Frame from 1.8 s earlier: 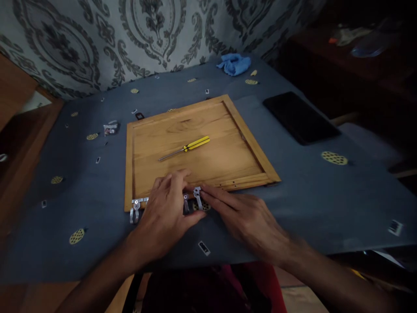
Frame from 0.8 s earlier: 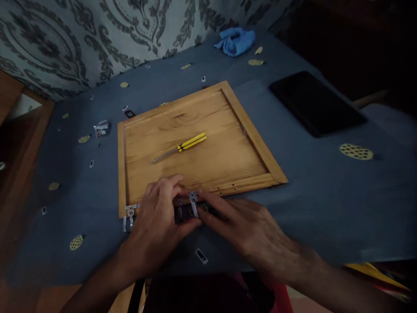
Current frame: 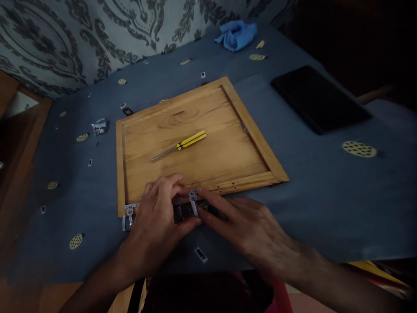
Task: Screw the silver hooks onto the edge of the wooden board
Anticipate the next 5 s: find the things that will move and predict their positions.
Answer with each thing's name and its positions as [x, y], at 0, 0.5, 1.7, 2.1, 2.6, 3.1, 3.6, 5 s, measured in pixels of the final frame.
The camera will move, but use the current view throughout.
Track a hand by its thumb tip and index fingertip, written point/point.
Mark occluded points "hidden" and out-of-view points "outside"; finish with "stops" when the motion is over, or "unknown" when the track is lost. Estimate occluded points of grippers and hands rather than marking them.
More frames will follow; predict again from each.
left hand: [188, 212]/[183, 182] [189, 212]/[184, 181] [189, 213]/[188, 183] [187, 215]/[183, 180] [185, 212]/[184, 180] [188, 214]/[182, 184] [187, 215]/[180, 190] [189, 215]/[182, 191]
right hand: [217, 213]/[194, 206] [217, 211]/[192, 206] [218, 210]/[193, 207] [222, 213]/[194, 208] [220, 215]/[193, 208] [223, 213]/[193, 211] [176, 173]/[169, 173] [193, 192]/[188, 194]

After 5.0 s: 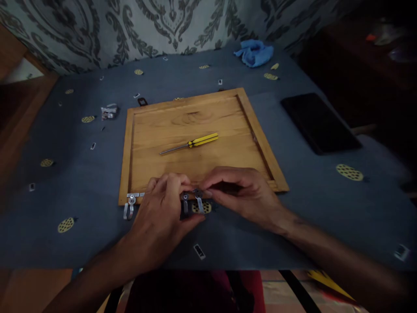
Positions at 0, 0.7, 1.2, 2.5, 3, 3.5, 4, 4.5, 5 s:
yellow and black screwdriver: [192, 143] [192, 143] [192, 143] [192, 143] [192, 143] [190, 143] [247, 161] [234, 179] [219, 186]
right hand: [204, 188]/[199, 190] [200, 188]/[192, 184] [202, 195]/[189, 186] [218, 199]/[205, 199] [219, 201]/[210, 204] [209, 149]/[198, 141] [280, 119]/[272, 132] [278, 150]/[257, 154] [230, 176]/[221, 165]

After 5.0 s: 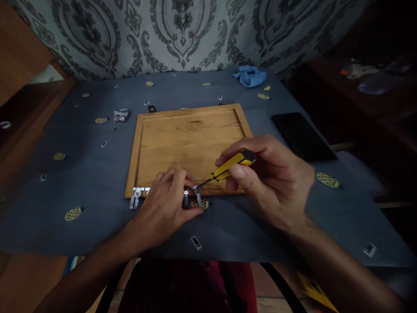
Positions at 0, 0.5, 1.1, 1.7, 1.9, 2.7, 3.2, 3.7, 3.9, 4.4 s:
yellow and black screwdriver: [218, 174] [215, 170] [212, 166] [222, 167] [218, 169] [215, 172] [213, 171] [213, 171] [225, 167] [217, 167]

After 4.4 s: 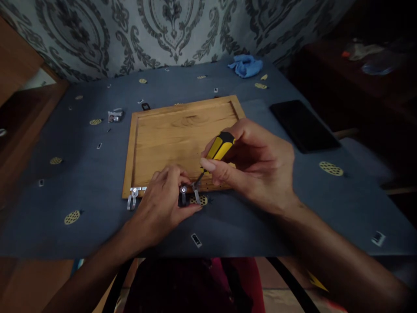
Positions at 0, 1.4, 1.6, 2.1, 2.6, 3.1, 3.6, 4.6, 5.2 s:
yellow and black screwdriver: [209, 161] [209, 162] [208, 162] [209, 165] [207, 170] [218, 163] [210, 162] [204, 164] [219, 159]
right hand: [194, 170]/[219, 161] [203, 161]/[206, 150] [199, 164]/[205, 157] [196, 176]/[201, 160] [193, 185]/[203, 171] [199, 168]/[226, 160] [192, 173]/[217, 165] [194, 176]/[196, 165] [203, 161]/[232, 157]

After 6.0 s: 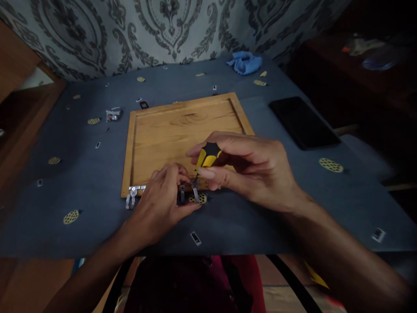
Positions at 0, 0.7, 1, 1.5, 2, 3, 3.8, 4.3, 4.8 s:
yellow and black screwdriver: [202, 163] [210, 161] [207, 163] [210, 166] [211, 161] [210, 166] [209, 159] stops
left hand: [193, 200]/[187, 181] [195, 201]/[189, 179] [193, 200]/[189, 180] [194, 200]/[188, 181] [196, 201]/[188, 181] [195, 202]/[189, 180] [194, 201]/[190, 181] [186, 205]/[184, 170] [180, 205]/[182, 169]
right hand: [194, 176]/[197, 168] [191, 169]/[218, 165] [189, 174]/[209, 166] [191, 179]/[221, 171] [190, 169]/[221, 166] [192, 170]/[225, 165] [189, 164]/[216, 162] stops

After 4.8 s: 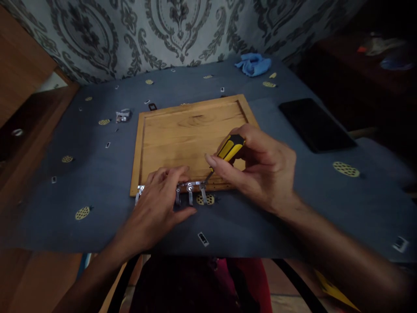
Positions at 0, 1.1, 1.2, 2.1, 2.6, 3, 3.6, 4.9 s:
yellow and black screwdriver: [220, 160] [219, 160] [219, 160] [221, 159] [221, 160] [221, 161] [222, 165] [212, 168]
left hand: [188, 205]/[190, 170] [194, 208]/[191, 170] [200, 209]/[197, 171] [204, 202]/[200, 175] [204, 203]/[201, 174] [203, 201]/[202, 174] [204, 202]/[201, 174] [203, 202]/[199, 179]
right hand: [200, 162]/[226, 164] [204, 159]/[224, 163] [203, 159]/[225, 163] [201, 160]/[229, 165] [202, 161]/[228, 165] [203, 161]/[228, 167] [204, 162]/[227, 166] [204, 180]/[203, 175]

